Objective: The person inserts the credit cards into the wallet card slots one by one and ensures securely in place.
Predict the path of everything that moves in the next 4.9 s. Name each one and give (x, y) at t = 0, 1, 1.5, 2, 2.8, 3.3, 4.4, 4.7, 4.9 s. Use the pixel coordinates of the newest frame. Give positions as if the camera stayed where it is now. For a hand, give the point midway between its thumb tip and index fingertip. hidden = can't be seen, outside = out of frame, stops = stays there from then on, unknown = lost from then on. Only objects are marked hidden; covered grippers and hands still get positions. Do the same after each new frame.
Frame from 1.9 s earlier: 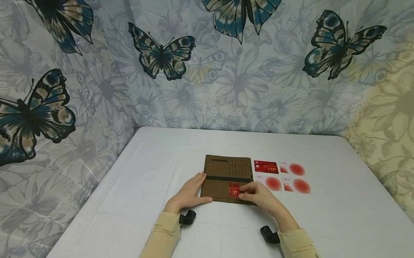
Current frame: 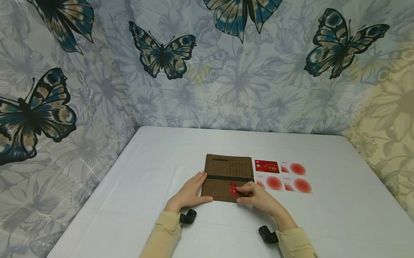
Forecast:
white card with red circle: (270, 183) (270, 183) (270, 183) (270, 183) (269, 183) (269, 183) (270, 182) (265, 181) (260, 182)
right hand: (242, 195) (245, 195) (262, 191) (276, 181) (279, 185) (279, 185) (280, 179) (276, 179) (271, 180)

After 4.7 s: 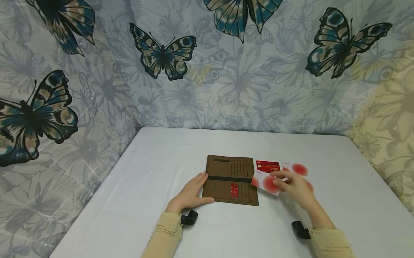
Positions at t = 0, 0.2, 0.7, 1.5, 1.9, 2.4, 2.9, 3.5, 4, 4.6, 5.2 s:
white card with red circle: (267, 182) (261, 183) (253, 186) (251, 190) (251, 193) (250, 193) (250, 193) (250, 193) (248, 193) (247, 192) (245, 192)
right hand: (277, 180) (272, 181) (263, 185) (262, 189) (260, 191) (257, 190) (257, 190) (257, 189) (255, 188) (252, 187) (248, 186)

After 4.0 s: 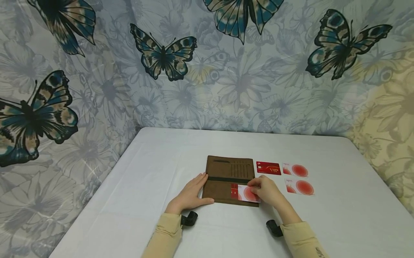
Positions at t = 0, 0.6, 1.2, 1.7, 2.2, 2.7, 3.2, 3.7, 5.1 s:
right hand: (255, 189) (252, 188) (248, 187) (247, 187) (254, 187) (259, 198) (257, 199) (254, 197) (249, 197)

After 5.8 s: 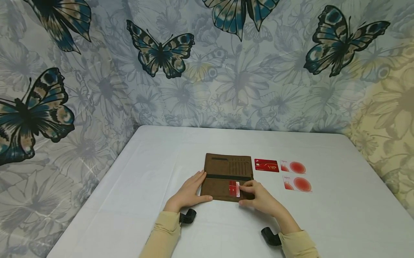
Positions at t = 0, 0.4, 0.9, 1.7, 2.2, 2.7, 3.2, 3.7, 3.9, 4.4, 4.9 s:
right hand: (244, 195) (244, 196) (244, 196) (257, 196) (285, 182) (306, 178) (309, 182) (309, 186) stops

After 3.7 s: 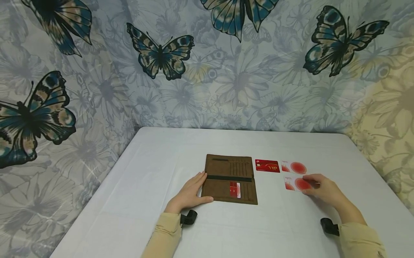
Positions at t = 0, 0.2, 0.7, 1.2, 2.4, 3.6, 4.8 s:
white card with red circle: (298, 183) (298, 183) (299, 183) (301, 183) (293, 183) (257, 182) (253, 189)
right hand: (309, 186) (309, 187) (309, 186) (311, 186) (304, 181) (266, 180) (262, 187)

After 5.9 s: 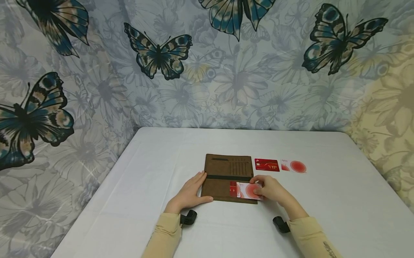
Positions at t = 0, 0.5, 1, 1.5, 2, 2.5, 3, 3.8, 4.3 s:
white card with red circle: (251, 191) (250, 190) (251, 191) (251, 191) (249, 190) (247, 189) (246, 189) (243, 188) (243, 189)
right hand: (258, 189) (257, 188) (266, 190) (267, 197) (263, 195) (259, 195) (257, 196) (252, 196) (250, 196)

